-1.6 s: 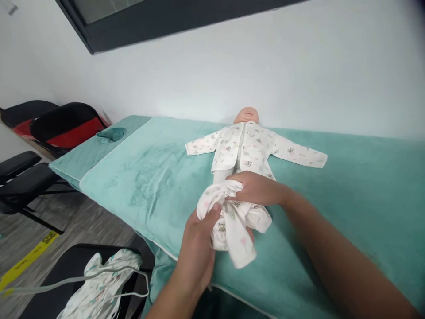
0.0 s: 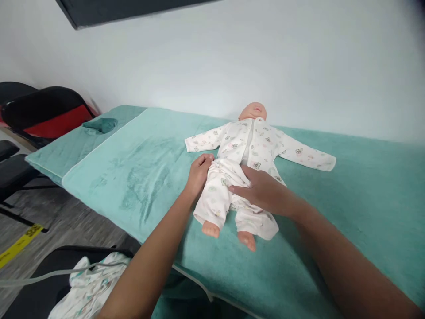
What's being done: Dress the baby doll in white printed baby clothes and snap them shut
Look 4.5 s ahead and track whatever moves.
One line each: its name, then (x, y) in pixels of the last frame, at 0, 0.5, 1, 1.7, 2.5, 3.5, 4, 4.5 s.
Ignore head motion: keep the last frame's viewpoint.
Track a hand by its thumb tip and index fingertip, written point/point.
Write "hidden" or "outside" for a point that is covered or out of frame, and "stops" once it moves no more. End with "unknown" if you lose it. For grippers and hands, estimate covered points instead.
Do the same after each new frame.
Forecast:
white printed baby pants: (231, 198) (242, 202) (242, 202) (240, 208) (247, 184) (238, 184) stops
white printed baby shirt: (251, 144) (251, 141) (284, 155) (289, 134) stops
left hand: (216, 156)/(215, 163) (236, 171)/(236, 165) (204, 159)/(201, 157) (220, 190)/(222, 187) (227, 153)/(226, 152) (233, 163)/(236, 157) (228, 154)/(221, 158) (224, 153)/(215, 154)
right hand: (232, 184)/(234, 181) (256, 167)/(255, 171) (344, 155)/(366, 169) (267, 206)/(267, 203) (275, 152)/(271, 148) (272, 165)/(277, 166) (271, 160)/(278, 158) (264, 160)/(264, 145)

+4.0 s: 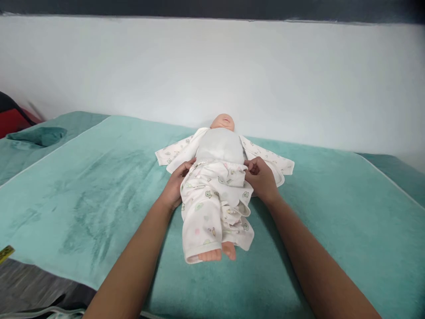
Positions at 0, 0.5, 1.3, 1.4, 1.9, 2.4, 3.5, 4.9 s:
left hand: (202, 172)/(194, 176) (198, 169)/(189, 171) (207, 170)/(200, 171) (208, 170)/(199, 171) (201, 144)/(198, 148) (203, 163)/(208, 160) unknown
right hand: (244, 173)/(250, 171) (238, 173)/(236, 158) (248, 170)/(248, 169) (245, 173)/(246, 172) (237, 143)/(240, 145) (240, 165)/(241, 165) (240, 157)/(238, 155) (230, 136)/(233, 139)

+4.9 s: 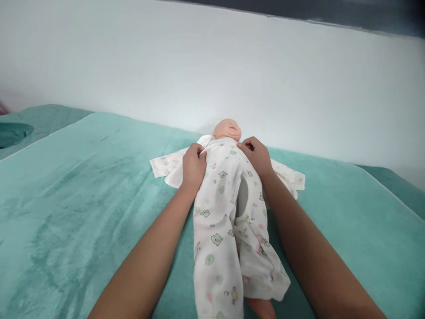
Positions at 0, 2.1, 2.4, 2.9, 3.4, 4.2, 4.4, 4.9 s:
white printed baby pants: (230, 222) (236, 221) (227, 220) (233, 219) (231, 216) (237, 221) (231, 231) (231, 231)
white printed baby shirt: (279, 175) (279, 175) (279, 175) (279, 175) (279, 175) (279, 175) (279, 175) (264, 182)
baby doll: (227, 130) (224, 124) (227, 123) (223, 120) (223, 128) stops
right hand: (240, 146)/(243, 149) (250, 166)/(245, 159) (246, 169)/(241, 160) (251, 164)/(250, 161) (252, 172)/(250, 169) (252, 227)/(244, 219) (251, 226)/(241, 219) (272, 193)/(272, 182)

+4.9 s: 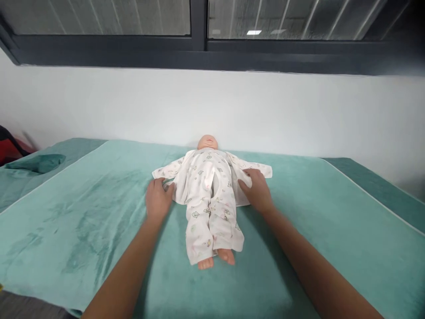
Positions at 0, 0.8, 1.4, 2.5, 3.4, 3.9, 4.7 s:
white printed baby shirt: (232, 174) (211, 167) (209, 169) (208, 175) stops
left hand: (172, 186)/(169, 183) (199, 169)/(194, 172) (201, 145)/(203, 148) (201, 148)/(204, 148) (206, 148)/(206, 147) (209, 148)/(208, 147) (201, 152)/(209, 147)
right hand: (240, 181)/(241, 175) (237, 166)/(238, 170) (213, 160)/(222, 164) unknown

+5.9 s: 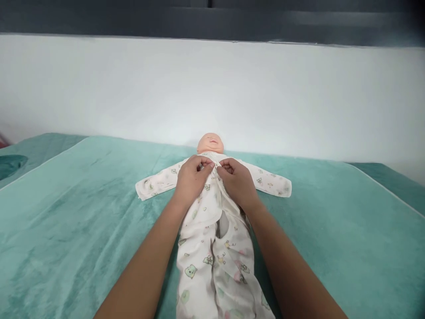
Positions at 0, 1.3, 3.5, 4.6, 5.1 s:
white printed baby shirt: (214, 188) (215, 189) (217, 179) (215, 177) (214, 175)
left hand: (213, 165)/(214, 167) (212, 169)/(213, 168) (215, 191)/(217, 188) (217, 185)/(206, 187) (209, 194)/(208, 187)
right hand: (219, 169)/(218, 169) (218, 171)/(215, 164) (222, 183)/(221, 187) (211, 196)/(213, 187) (212, 201)/(211, 188)

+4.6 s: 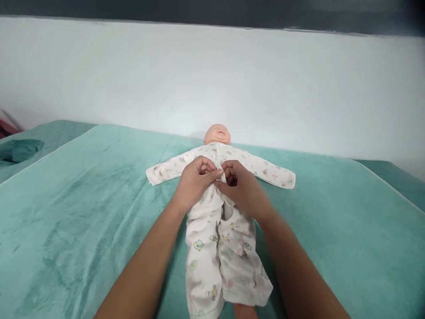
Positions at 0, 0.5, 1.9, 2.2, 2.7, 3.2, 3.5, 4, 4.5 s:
white printed baby pants: (220, 246) (220, 246) (220, 246) (220, 246) (220, 246) (220, 246) (216, 236) (218, 247) (222, 235)
left hand: (224, 171)/(214, 173) (216, 180)/(215, 173) (210, 170)/(207, 173) (223, 211)/(220, 197) (209, 202)/(216, 205) (199, 195)/(197, 201) (189, 293)/(193, 275) outside outside
right hand: (218, 182)/(219, 174) (218, 187)/(217, 175) (230, 193)/(225, 197) (246, 180)/(236, 183) (229, 188)/(225, 193) (217, 259)/(226, 266) (220, 315)/(219, 308) outside (268, 318)/(263, 301)

